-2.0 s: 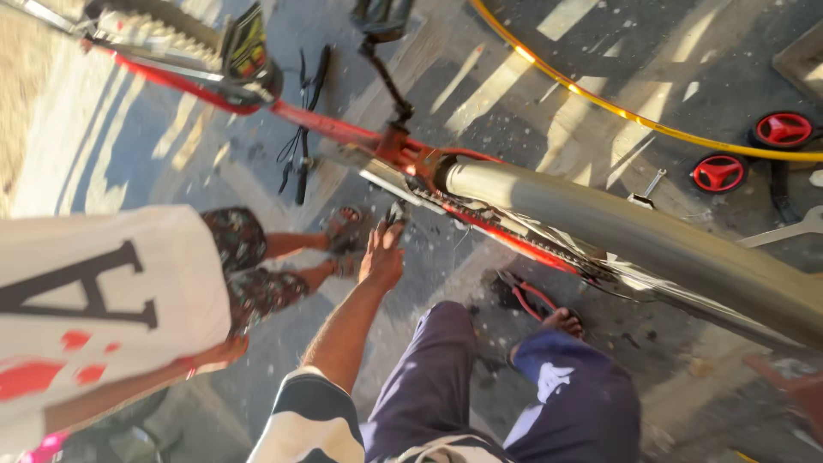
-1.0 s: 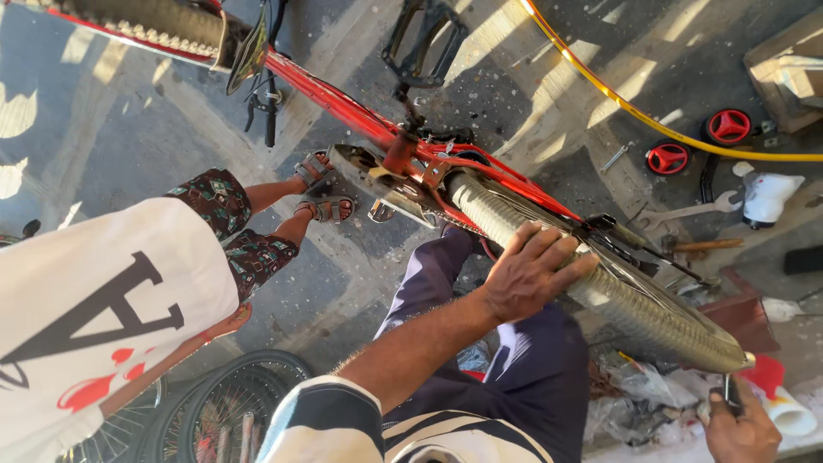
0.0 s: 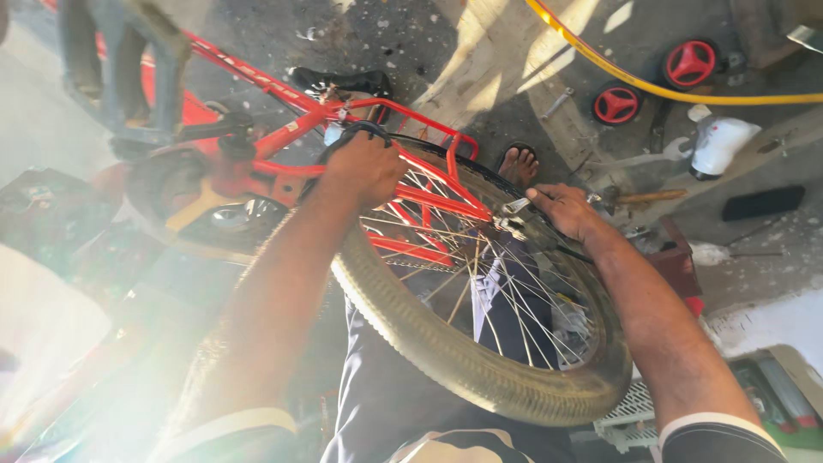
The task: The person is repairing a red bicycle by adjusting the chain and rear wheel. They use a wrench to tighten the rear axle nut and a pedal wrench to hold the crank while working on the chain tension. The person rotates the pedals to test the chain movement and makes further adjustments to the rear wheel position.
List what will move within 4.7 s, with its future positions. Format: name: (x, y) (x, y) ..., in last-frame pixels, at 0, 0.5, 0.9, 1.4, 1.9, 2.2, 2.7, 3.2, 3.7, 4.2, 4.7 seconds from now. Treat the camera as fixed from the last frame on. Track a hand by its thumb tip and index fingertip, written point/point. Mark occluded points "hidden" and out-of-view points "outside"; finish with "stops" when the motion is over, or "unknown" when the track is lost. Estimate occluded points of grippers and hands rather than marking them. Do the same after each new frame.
red bicycle: (283, 148) (273, 150) (262, 146) (273, 144) (277, 149) (273, 148) (254, 132) (143, 259) (150, 281) (105, 312) outside
small metal wrench: (519, 205) (520, 208) (532, 191) (518, 204) (523, 207) (564, 169) (605, 273) hidden hidden hidden hidden
left hand: (390, 179)/(387, 177) (394, 175)/(390, 177) (394, 170)/(391, 171) (393, 170)/(389, 168) (391, 170)/(392, 160) (391, 174)/(393, 167) (399, 203)/(394, 160) (292, 353)/(282, 312) (217, 418)/(206, 386) outside outside
right hand: (530, 194)/(531, 193) (531, 209)/(544, 218) (546, 184)/(547, 201) (527, 193)/(536, 204) (528, 199)/(530, 204) (561, 181)/(579, 179) (589, 275)/(592, 258) (485, 370)/(520, 346) (483, 350)/(517, 333) (400, 421)/(426, 407) (201, 419)/(245, 399)

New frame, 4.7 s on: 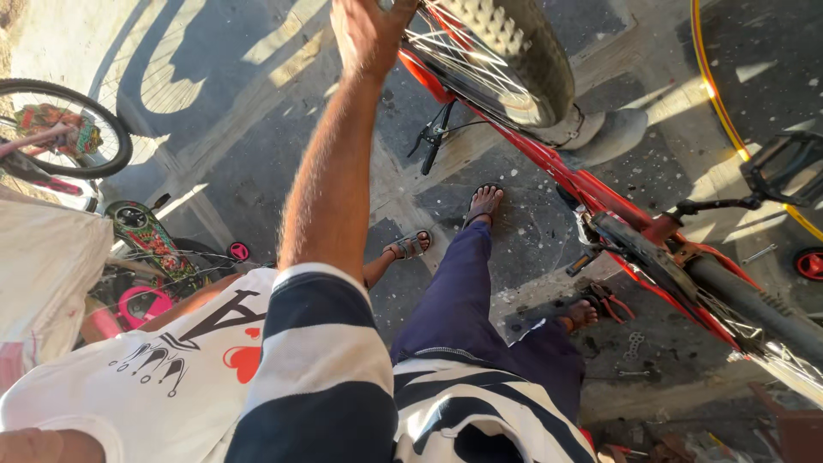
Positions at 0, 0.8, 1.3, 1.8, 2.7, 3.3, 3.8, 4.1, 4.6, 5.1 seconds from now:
red bicycle: (617, 219) (605, 195) (642, 192) (651, 218) (569, 252) (535, 251) (633, 187) (664, 168) (540, 228) (601, 213)
small metal wrench: hidden (606, 433) (632, 418) hidden hidden hidden hidden hidden hidden hidden
left hand: outside outside outside (445, 19)/outside (364, 285)/(351, 262) (391, 199)/(371, 195) (425, 92)/(403, 102) (423, 57)/(413, 42) (467, 244)/(455, 218) (335, 218)/(296, 217)
right hand: (583, 411)/(614, 405) (572, 388)/(595, 390) (615, 408)/(645, 396) (778, 358)/outside (651, 360)/(672, 347) (546, 272)/(542, 278) (692, 221)/(685, 233) (736, 218)/(743, 222) (618, 258)/(625, 261) (615, 264)/(627, 263)

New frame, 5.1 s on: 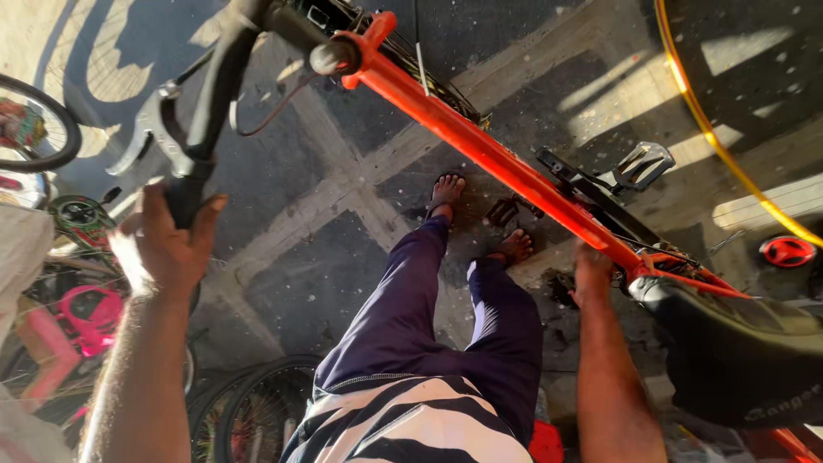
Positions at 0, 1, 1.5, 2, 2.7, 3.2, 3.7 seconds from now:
red bicycle: (540, 199) (428, 282) (329, 239) (292, 265) (279, 273) (287, 247) (219, 302)
small metal wrench: hidden hidden (411, 385) (349, 323) (139, 261) (159, 323) hidden
folded banknote: hidden hidden hidden hidden (156, 69) (228, 209) (261, 273)
left hand: (223, 205)/(174, 204) (234, 201)/(173, 173) (227, 207)/(198, 169) (201, 198)/(174, 161) (176, 165)/(156, 131) (179, 143)/(149, 100) (122, 167)/(54, 99)
right hand: (570, 255)/(583, 255) (625, 381)/(699, 395) (392, 383)/(423, 370) (328, 322)/(360, 301) (119, 237)/(134, 221) (128, 268)/(132, 248) (173, 350)/(192, 327)

